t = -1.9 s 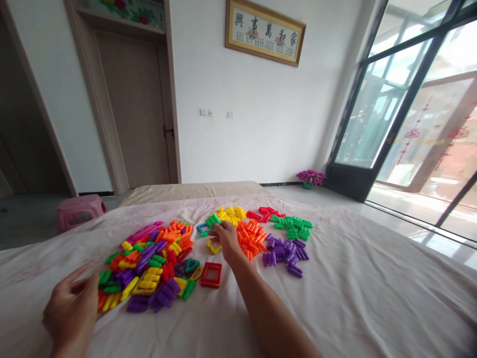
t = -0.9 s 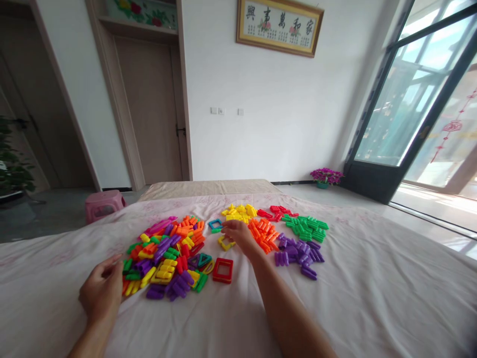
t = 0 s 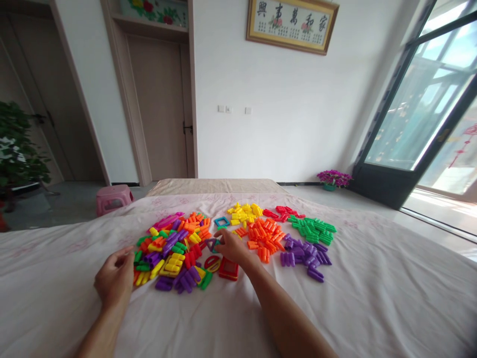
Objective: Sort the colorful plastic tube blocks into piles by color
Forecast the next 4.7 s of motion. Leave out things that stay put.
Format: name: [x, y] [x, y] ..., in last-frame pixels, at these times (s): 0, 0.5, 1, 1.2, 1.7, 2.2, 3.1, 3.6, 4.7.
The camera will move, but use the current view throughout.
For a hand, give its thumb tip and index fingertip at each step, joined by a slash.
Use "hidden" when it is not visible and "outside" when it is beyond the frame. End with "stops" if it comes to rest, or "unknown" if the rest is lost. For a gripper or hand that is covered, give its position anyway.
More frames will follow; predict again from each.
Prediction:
red tube block: [190, 260] [190, 260] [190, 260] [197, 252] [269, 214] [270, 214] hidden hidden hidden
yellow tube block: [200, 272] [200, 272] [200, 272] [200, 272] [200, 272] [200, 272] [202, 257] [242, 211] hidden
orange tube block: hidden hidden hidden hidden hidden hidden hidden [204, 242] [228, 220]
right hand: [218, 249]/[216, 239] [212, 253]/[208, 250] [190, 283]/[193, 270] [196, 265]/[198, 259] [274, 222]/[271, 223] [267, 250]/[266, 250] [204, 261]/[210, 261] [240, 220]/[241, 210] [225, 222]/[225, 221]

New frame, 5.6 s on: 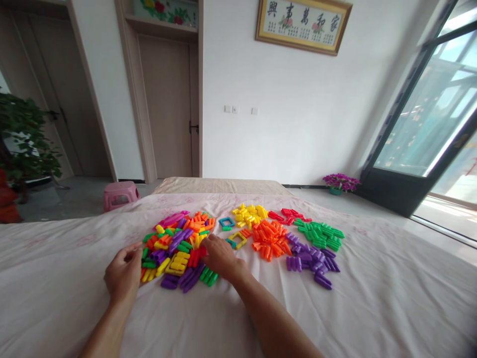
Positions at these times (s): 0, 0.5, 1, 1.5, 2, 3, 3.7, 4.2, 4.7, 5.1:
red tube block: [201, 253] [245, 219] hidden hidden hidden hidden hidden hidden hidden hidden
red tube block: [194, 260] [194, 260] [194, 260] [196, 259] [229, 221] [296, 231] stops
yellow tube block: hidden [201, 241] [201, 241] [201, 241] [201, 241] [201, 241] [223, 227] [237, 213] hidden hidden
right hand: [205, 257]/[202, 249] [246, 224]/[242, 220] [271, 215]/[275, 204] [194, 265]/[197, 257] [224, 227]/[227, 232] [212, 242]/[204, 232] [226, 227]/[225, 230] [231, 225]/[228, 218] [185, 259]/[180, 249] [172, 270]/[178, 266]

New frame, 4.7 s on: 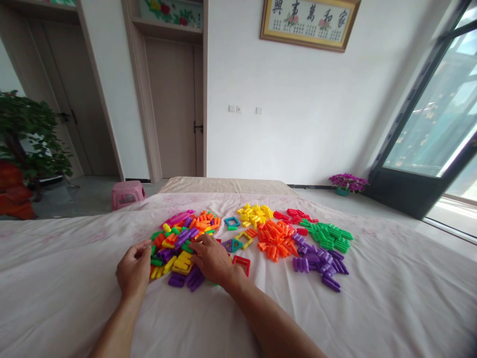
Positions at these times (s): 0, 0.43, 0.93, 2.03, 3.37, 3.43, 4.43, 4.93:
wide yellow tube block: [183, 263] [183, 264] [244, 213] hidden hidden hidden hidden hidden
red tube block: hidden hidden [190, 247] [190, 247] [195, 254] [197, 247] [266, 217] hidden
left hand: [150, 245]/[148, 242] [151, 245]/[148, 242] [149, 245]/[147, 243] [153, 246]/[153, 241] [169, 243]/[168, 238] stops
right hand: [192, 257]/[187, 248] [180, 268]/[184, 264] [240, 218]/[242, 210] [209, 244]/[206, 243] [201, 254]/[199, 254] [204, 249]/[202, 250] [267, 217]/[266, 218] unknown

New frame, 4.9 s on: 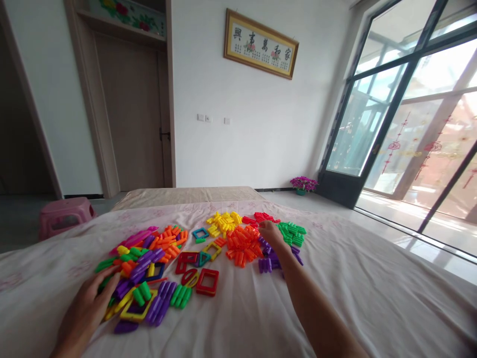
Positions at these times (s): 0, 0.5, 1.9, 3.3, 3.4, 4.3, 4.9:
green tube block: [181, 296] [181, 296] [250, 219] hidden hidden hidden hidden
purple tube block: [165, 292] [165, 292] [165, 292] [190, 262] [199, 254] hidden hidden
purple tube block: [157, 311] [157, 311] [157, 311] [157, 311] [157, 311] [157, 311] [158, 301]

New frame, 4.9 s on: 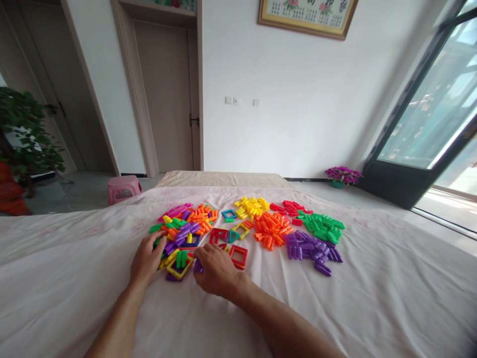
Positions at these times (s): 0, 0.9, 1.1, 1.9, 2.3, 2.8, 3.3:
yellow square frame tile: [180, 266] [180, 266] [180, 266] [182, 277] [185, 273] [199, 263] hidden
right hand: [199, 271]/[195, 258] [243, 227]/[237, 223] [195, 249]/[197, 244] [182, 272]/[184, 250] [184, 266]/[184, 254] [202, 256]/[192, 250] [181, 271]/[180, 255]

